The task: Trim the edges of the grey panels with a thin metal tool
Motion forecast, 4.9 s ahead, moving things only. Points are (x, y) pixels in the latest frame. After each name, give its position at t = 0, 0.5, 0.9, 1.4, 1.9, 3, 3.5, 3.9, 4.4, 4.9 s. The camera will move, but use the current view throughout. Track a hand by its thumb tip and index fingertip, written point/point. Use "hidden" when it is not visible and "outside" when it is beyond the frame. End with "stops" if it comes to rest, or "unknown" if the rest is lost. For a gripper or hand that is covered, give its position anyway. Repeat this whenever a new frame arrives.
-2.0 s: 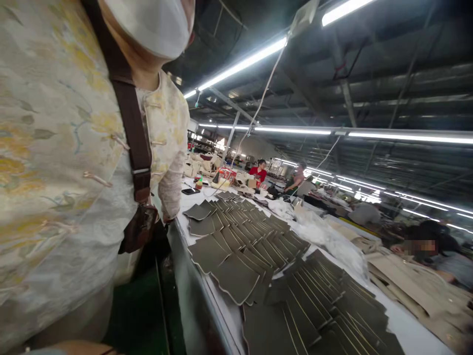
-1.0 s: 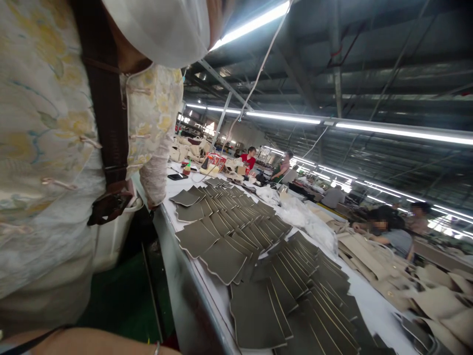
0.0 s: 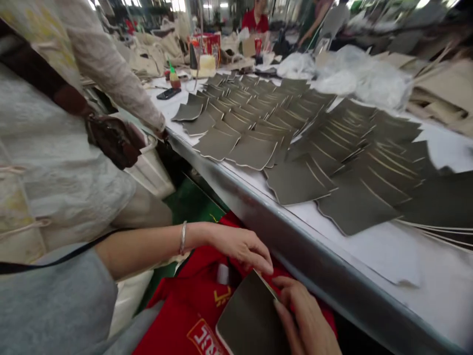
grey panel with cream edges: (250, 320) (251, 322) (251, 327) (254, 328) (258, 329) (254, 337) (256, 335) (254, 334) (257, 335) (259, 333)
left hand: (269, 276)/(266, 281) (257, 280)/(259, 280) (258, 283)/(254, 284) (267, 289)/(264, 291) (264, 288)/(263, 286) (281, 303)/(284, 302) (291, 298)/(308, 302) (282, 293)/(283, 300) (284, 293)/(281, 297) (286, 291)/(284, 297)

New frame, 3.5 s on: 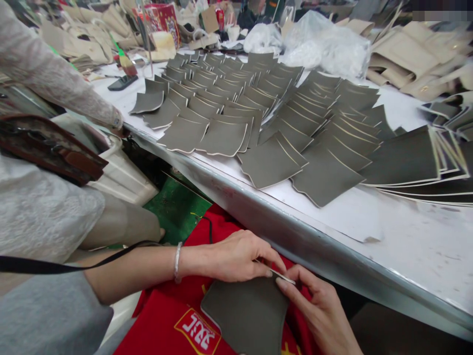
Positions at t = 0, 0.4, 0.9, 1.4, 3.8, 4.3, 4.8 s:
grey panel with cream edges: (248, 314) (245, 313) (248, 313) (250, 311) (403, 159) stops
grey panel with cream edges: hidden hidden hidden hidden outside outside (293, 252)
left hand: (272, 276)/(288, 275) (263, 273)/(264, 279) (265, 273)/(263, 277) (267, 270)/(266, 276) unknown
right hand: (280, 278)/(285, 296) (278, 281)/(281, 298) (281, 282)/(285, 300) (282, 282)/(285, 299) outside outside (317, 241)/(318, 259)

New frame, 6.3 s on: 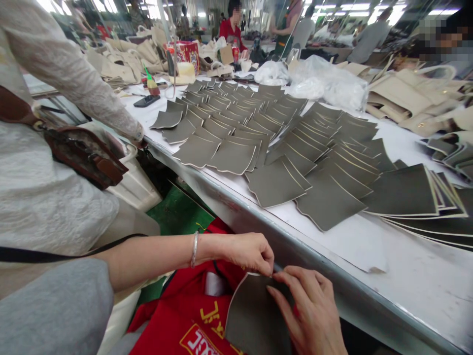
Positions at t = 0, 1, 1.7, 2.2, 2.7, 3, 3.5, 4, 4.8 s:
grey panel with cream edges: (256, 316) (249, 320) (254, 312) (247, 320) (248, 309) (243, 323) (243, 323) (242, 328) (243, 335)
left hand: (267, 274)/(266, 276) (260, 281)/(260, 280) (261, 269)/(260, 270) (257, 279)/(255, 279) (260, 254)/(258, 257) (264, 286)/(259, 286) (246, 288)/(250, 283) (246, 289)/(253, 292) (258, 303)/(254, 300)
right hand: (278, 285)/(276, 279) (270, 282)/(268, 284) (273, 278)/(273, 275) (265, 282)/(265, 286) (266, 282)/(273, 294) (270, 310)/(280, 322) (270, 297)/(274, 307) (270, 296)/(270, 307) (271, 305)/(276, 318)

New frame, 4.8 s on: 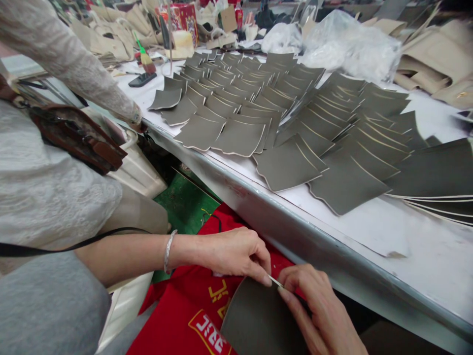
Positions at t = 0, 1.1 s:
grey panel with cream edges: (255, 318) (265, 323)
right hand: (284, 290)/(289, 302) (295, 303)/(296, 310)

